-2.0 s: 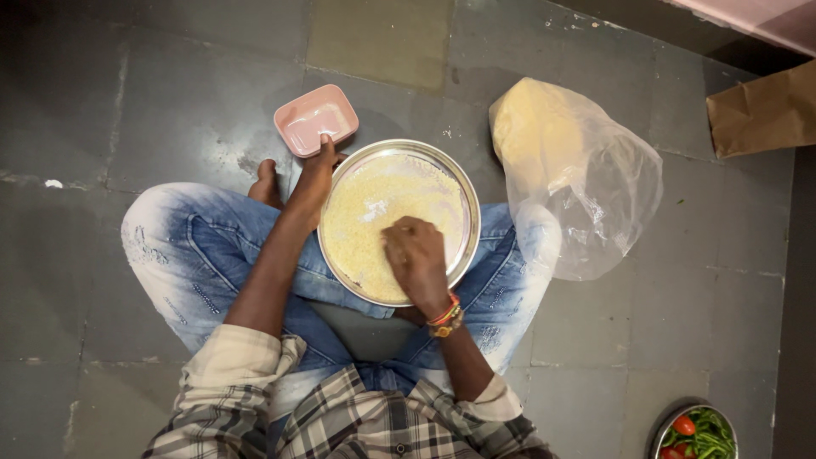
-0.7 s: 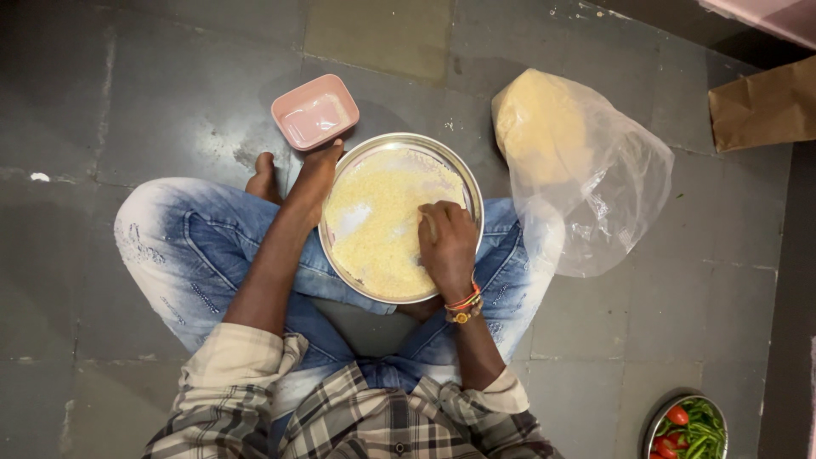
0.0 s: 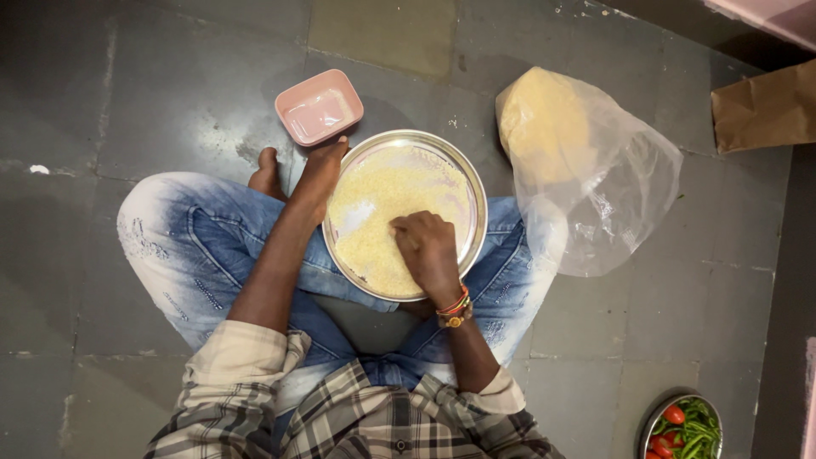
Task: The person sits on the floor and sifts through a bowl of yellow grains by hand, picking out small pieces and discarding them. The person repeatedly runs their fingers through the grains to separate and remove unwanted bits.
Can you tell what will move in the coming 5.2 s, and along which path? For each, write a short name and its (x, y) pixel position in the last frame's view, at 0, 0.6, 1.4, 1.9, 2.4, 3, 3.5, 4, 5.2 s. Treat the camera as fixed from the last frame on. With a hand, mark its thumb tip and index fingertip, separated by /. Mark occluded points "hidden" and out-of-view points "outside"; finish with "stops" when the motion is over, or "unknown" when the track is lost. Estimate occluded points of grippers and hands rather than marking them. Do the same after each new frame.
right hand: (394, 234)/(395, 225) (401, 227)/(405, 224) (429, 216)/(420, 217) (413, 186)/(405, 203) (358, 86)/(361, 86) (410, 203)/(417, 188) (424, 226)/(424, 215) (440, 218)/(433, 200) (444, 218)/(433, 195)

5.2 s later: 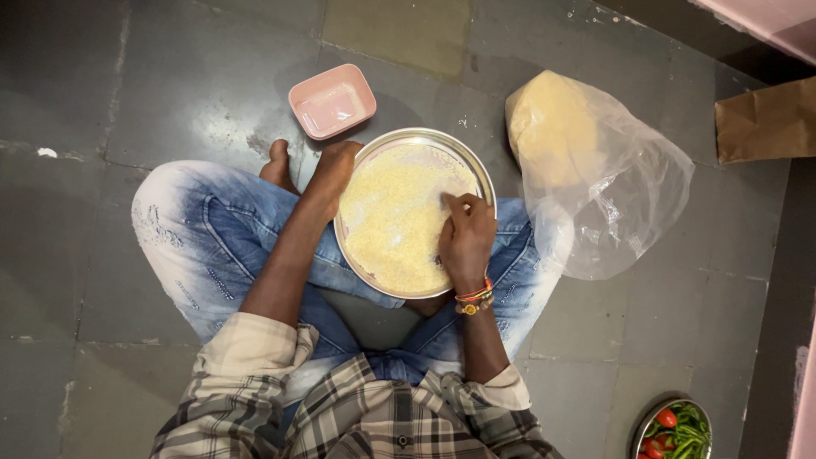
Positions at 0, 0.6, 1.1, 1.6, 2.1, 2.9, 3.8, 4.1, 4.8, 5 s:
right hand: (453, 217)/(444, 195) (450, 235)/(441, 223) (449, 225)/(444, 213) (426, 218)/(430, 209) (457, 215)/(452, 218) (448, 218)/(441, 219) (452, 218)/(425, 202) (444, 224)/(427, 210) (430, 215)/(426, 200) (420, 189)/(417, 168)

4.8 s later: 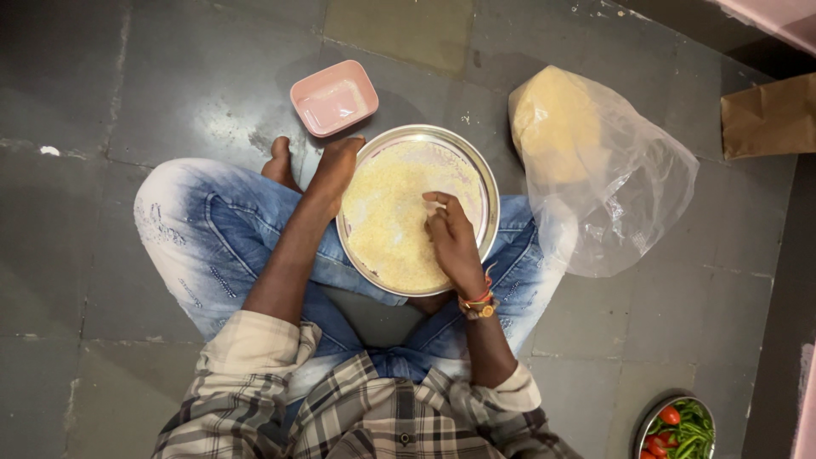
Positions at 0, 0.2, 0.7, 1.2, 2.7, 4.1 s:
right hand: (431, 214)/(427, 198) (421, 188)/(418, 167) (387, 80)/(384, 70) (381, 227)/(389, 192) (445, 220)/(442, 208) (420, 228)/(409, 227)

